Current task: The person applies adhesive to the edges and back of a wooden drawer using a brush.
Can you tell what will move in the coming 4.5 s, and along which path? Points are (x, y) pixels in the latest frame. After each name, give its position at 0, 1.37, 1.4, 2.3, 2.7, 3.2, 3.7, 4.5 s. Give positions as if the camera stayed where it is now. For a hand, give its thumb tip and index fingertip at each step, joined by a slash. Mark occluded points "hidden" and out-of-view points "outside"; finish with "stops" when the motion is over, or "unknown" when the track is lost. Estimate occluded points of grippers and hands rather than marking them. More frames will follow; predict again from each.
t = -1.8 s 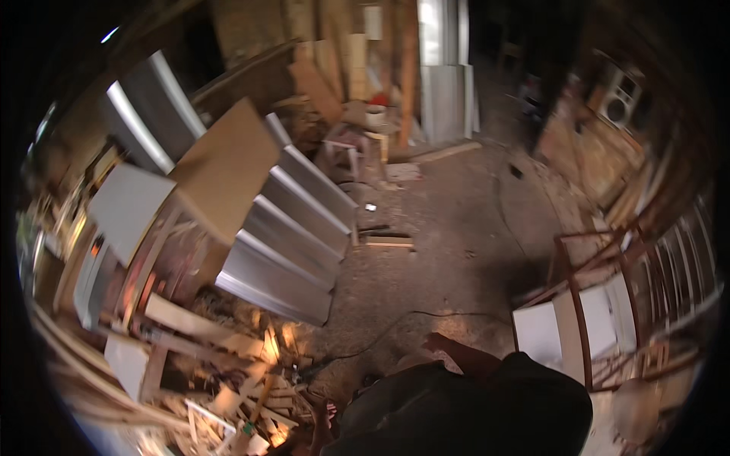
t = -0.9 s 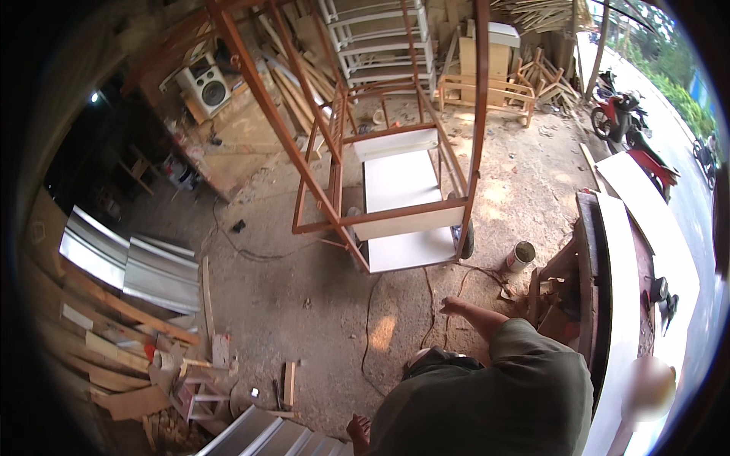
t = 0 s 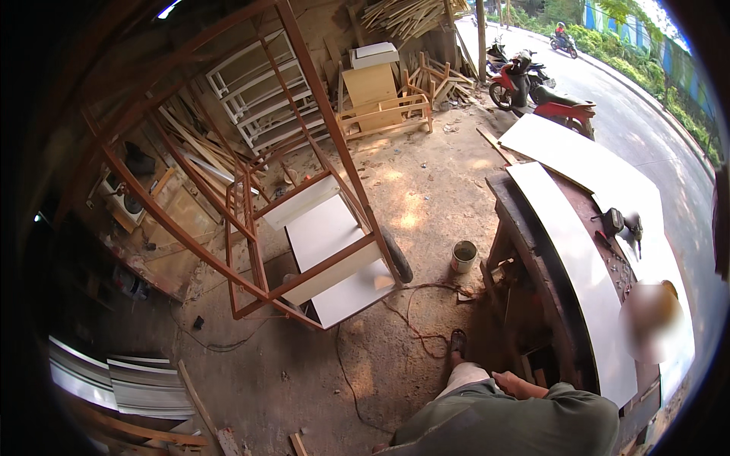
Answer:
left hand: (390, 429)/(392, 436) (427, 219)/(423, 220) (423, 213)/(420, 213) (390, 171)/(390, 182) (387, 134)/(387, 141) (368, 125)/(365, 132) (375, 108)/(374, 116) (354, 57)/(354, 60)
right hand: (492, 379)/(492, 387) (460, 209)/(462, 217) (459, 203)/(461, 210) (431, 132)/(435, 137) (409, 111)/(411, 114) (419, 111)/(421, 115) (414, 92)/(416, 95) (399, 47)/(401, 51)

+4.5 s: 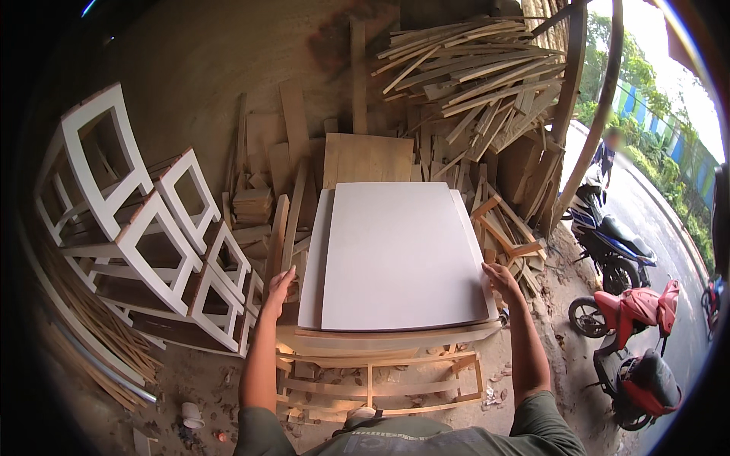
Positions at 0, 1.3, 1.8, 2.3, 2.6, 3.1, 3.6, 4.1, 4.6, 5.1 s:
stack of white panels: (399, 254) (460, 289) (568, 398) (520, 439) (488, 414) (467, 383) (461, 381) (464, 390) stops
wooden drawer with white sides: (397, 336) (397, 336) (397, 336) (397, 336) (397, 336) (397, 336) (397, 336) (397, 336) (405, 279) (448, 308)
left hand: (295, 271)/(298, 275) (355, 252)/(333, 261) (548, 383)/(519, 379) (494, 410)/(471, 414) (447, 387)/(427, 396) (417, 369)/(409, 377) (410, 377)/(396, 378) (383, 398)/(372, 398) (329, 354)/(333, 345) (391, 333)/(391, 337)
right hand: (485, 265)/(483, 274) (541, 288)/(544, 303) (619, 439)/(611, 443) outside (526, 443)/(522, 455) (500, 402)/(500, 413) (497, 405)/(506, 409) (487, 384)/(483, 387) (471, 283)/(468, 283) (481, 313)/(483, 295)

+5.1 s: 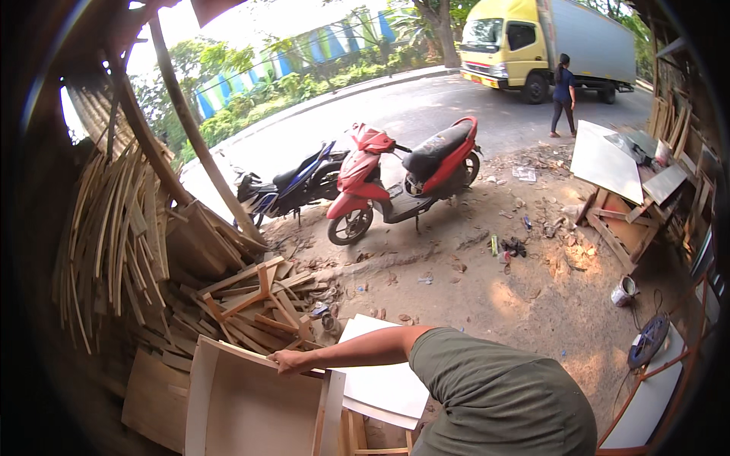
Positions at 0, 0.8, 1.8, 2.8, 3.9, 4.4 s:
wooden drawer with white sides: (268, 410) (566, 263) (669, 247) (677, 204) (672, 168) (661, 168)
left hand: (295, 455)/(304, 452) (508, 328)/(506, 336) (628, 236)/(630, 234) (662, 221)/(659, 215) (681, 192)/(678, 195) (673, 189)/(670, 193)
right hand: (285, 372)/(270, 364) (621, 303)/(623, 283) (680, 295)/(684, 295) (699, 231)/(699, 231) (686, 173)/(682, 168) (671, 168)/(666, 164)

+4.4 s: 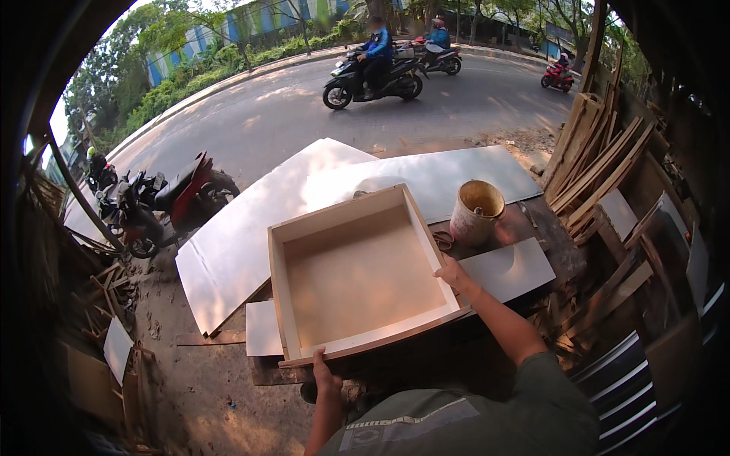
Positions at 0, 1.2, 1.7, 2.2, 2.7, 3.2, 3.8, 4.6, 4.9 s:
adhesive brush: (478, 211) (469, 216) (520, 203) (498, 204) (401, 199) (371, 183) (378, 180) (382, 176) (371, 196)
left hand: (320, 349)/(326, 346) (377, 352)/(374, 348) (380, 353)/(375, 349) (380, 352)/(378, 354) (374, 343)/(377, 350) (383, 345)/(386, 346) stops
right hand: (431, 273)/(430, 256) (459, 208)/(470, 217) (521, 201)/(507, 191) (496, 206)/(495, 199) (408, 206)/(396, 195) (377, 183)/(363, 190) (382, 179)/(368, 188) (387, 180)/(368, 183) (378, 197)/(357, 199)

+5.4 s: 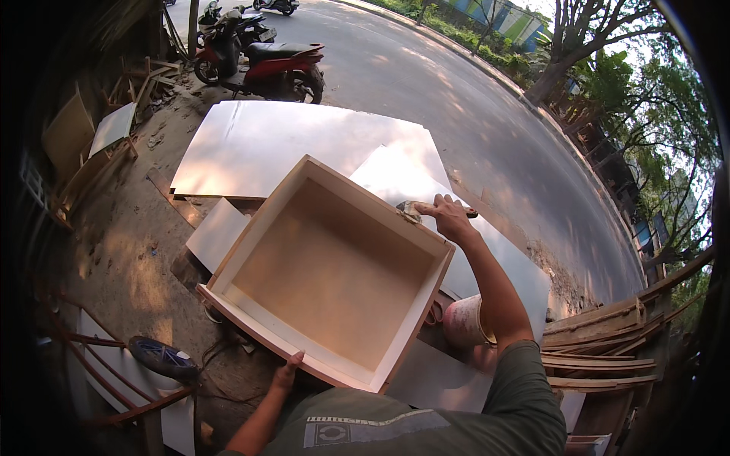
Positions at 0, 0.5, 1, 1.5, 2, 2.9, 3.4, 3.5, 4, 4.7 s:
adhesive brush: (433, 211) (450, 235) (404, 274) (386, 246) (375, 239) (466, 244) (474, 240) (471, 240) (480, 255) (464, 238)
right hand: (438, 214)/(415, 208) (451, 239)/(430, 230) (408, 266)/(406, 254) (394, 236)/(399, 230) (376, 231)/(380, 214) (467, 246)/(450, 241) (476, 244)/(456, 234) (472, 245)/(452, 236) (479, 259)/(459, 253) (464, 242)/(452, 240)

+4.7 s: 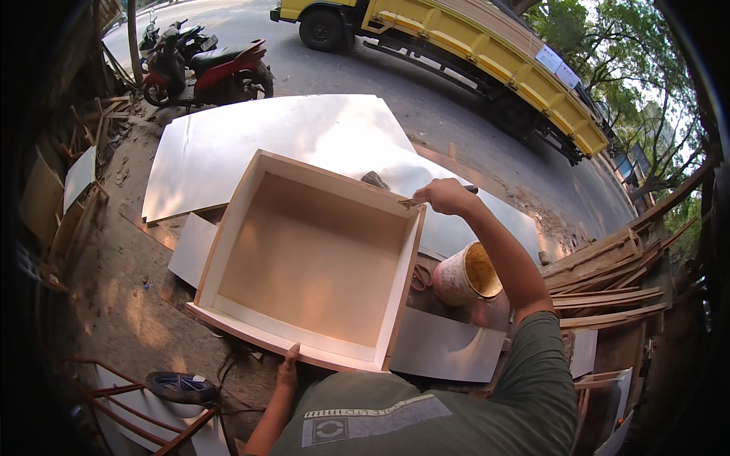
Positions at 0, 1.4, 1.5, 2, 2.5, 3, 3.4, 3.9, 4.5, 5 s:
adhesive brush: (433, 196) (447, 194) (443, 190) (448, 202) (444, 204) (464, 211) (434, 197) (443, 186) (385, 178) (387, 168)
right hand: (434, 200)/(422, 201) (448, 195)/(429, 196) (447, 192)/(426, 193) (451, 205)/(430, 204) (450, 209)/(424, 202) (465, 214)/(443, 207) (428, 201)/(423, 202) (443, 190)/(441, 193) (388, 178)/(389, 181) (390, 171)/(371, 163)

